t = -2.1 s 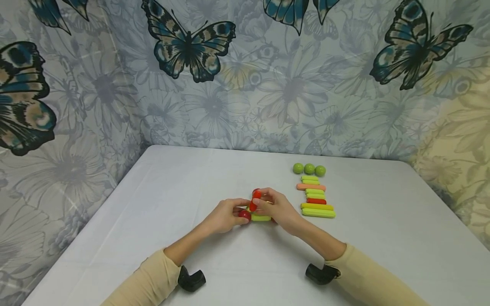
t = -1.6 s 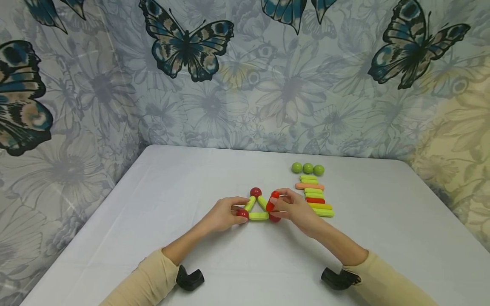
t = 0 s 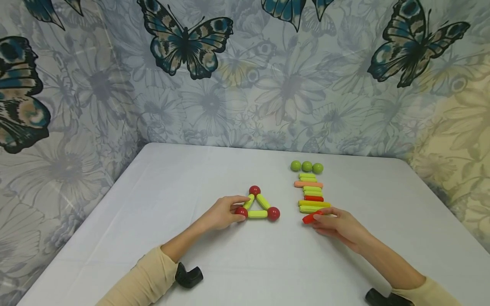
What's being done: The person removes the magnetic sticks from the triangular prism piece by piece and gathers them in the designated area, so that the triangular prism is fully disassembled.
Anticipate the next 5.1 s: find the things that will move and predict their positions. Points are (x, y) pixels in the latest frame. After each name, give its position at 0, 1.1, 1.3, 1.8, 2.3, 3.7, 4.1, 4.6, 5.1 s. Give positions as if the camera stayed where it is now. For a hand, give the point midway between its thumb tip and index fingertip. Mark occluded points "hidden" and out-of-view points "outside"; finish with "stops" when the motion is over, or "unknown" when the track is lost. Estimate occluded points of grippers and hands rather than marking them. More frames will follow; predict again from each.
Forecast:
right hand: (322, 215) (330, 218) (331, 219) (337, 218) (330, 219) (289, 213) (282, 209) (275, 209) (276, 208)

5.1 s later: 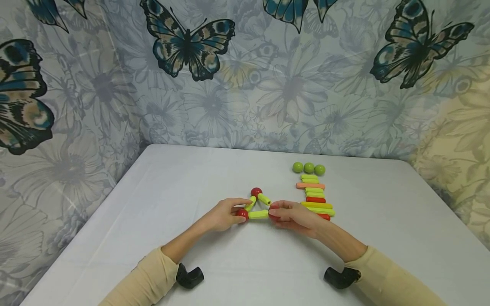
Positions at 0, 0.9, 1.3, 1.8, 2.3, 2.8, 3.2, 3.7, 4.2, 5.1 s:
red magnetic ball: (275, 214) (280, 207) (291, 197) (309, 185) (325, 182) (335, 180) (334, 175) (331, 171) stops
right hand: (277, 210) (284, 202) (299, 193) (317, 183) (330, 181) (344, 178) (345, 173) (341, 169) stops

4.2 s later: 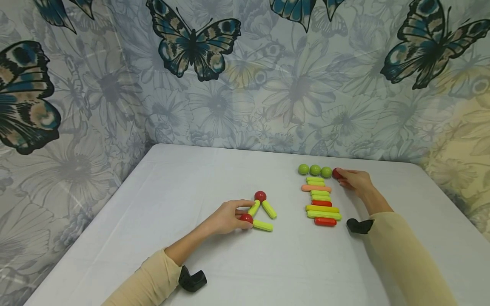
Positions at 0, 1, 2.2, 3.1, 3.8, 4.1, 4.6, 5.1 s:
right hand: (350, 172) (352, 170) (329, 171) (289, 206) (265, 220) (261, 221) (260, 222) (266, 219)

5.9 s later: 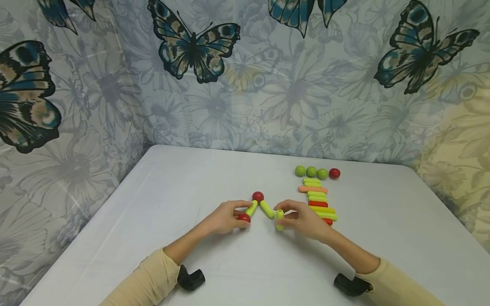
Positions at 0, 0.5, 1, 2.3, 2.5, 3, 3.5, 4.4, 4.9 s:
short lime-green magnetic stick: (279, 220) (293, 226) (305, 230) (322, 228) (322, 227) (322, 228) (322, 228) hidden hidden
right hand: (283, 218) (299, 221) (317, 228) (338, 230) (339, 230) (342, 228) (338, 211) (295, 205) (283, 203)

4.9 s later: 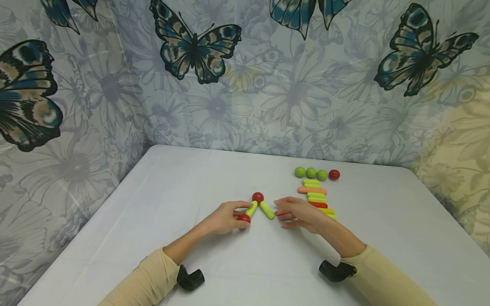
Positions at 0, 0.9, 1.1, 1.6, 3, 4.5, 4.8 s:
short lime-green magnetic stick: (267, 210) (267, 209) (268, 208) (268, 208) (269, 211) (302, 224) (310, 227)
right hand: (282, 204) (275, 203) (272, 204) (269, 204) (273, 204) (312, 215) (321, 220)

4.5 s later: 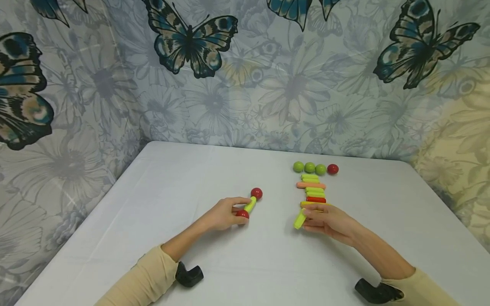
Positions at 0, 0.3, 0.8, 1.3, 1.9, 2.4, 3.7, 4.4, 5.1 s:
short lime-green magnetic stick: (301, 219) (309, 222) (318, 230) stops
right hand: (310, 211) (320, 215) (329, 225) (335, 231) (337, 232) (341, 231) (323, 237) (300, 207) (282, 195)

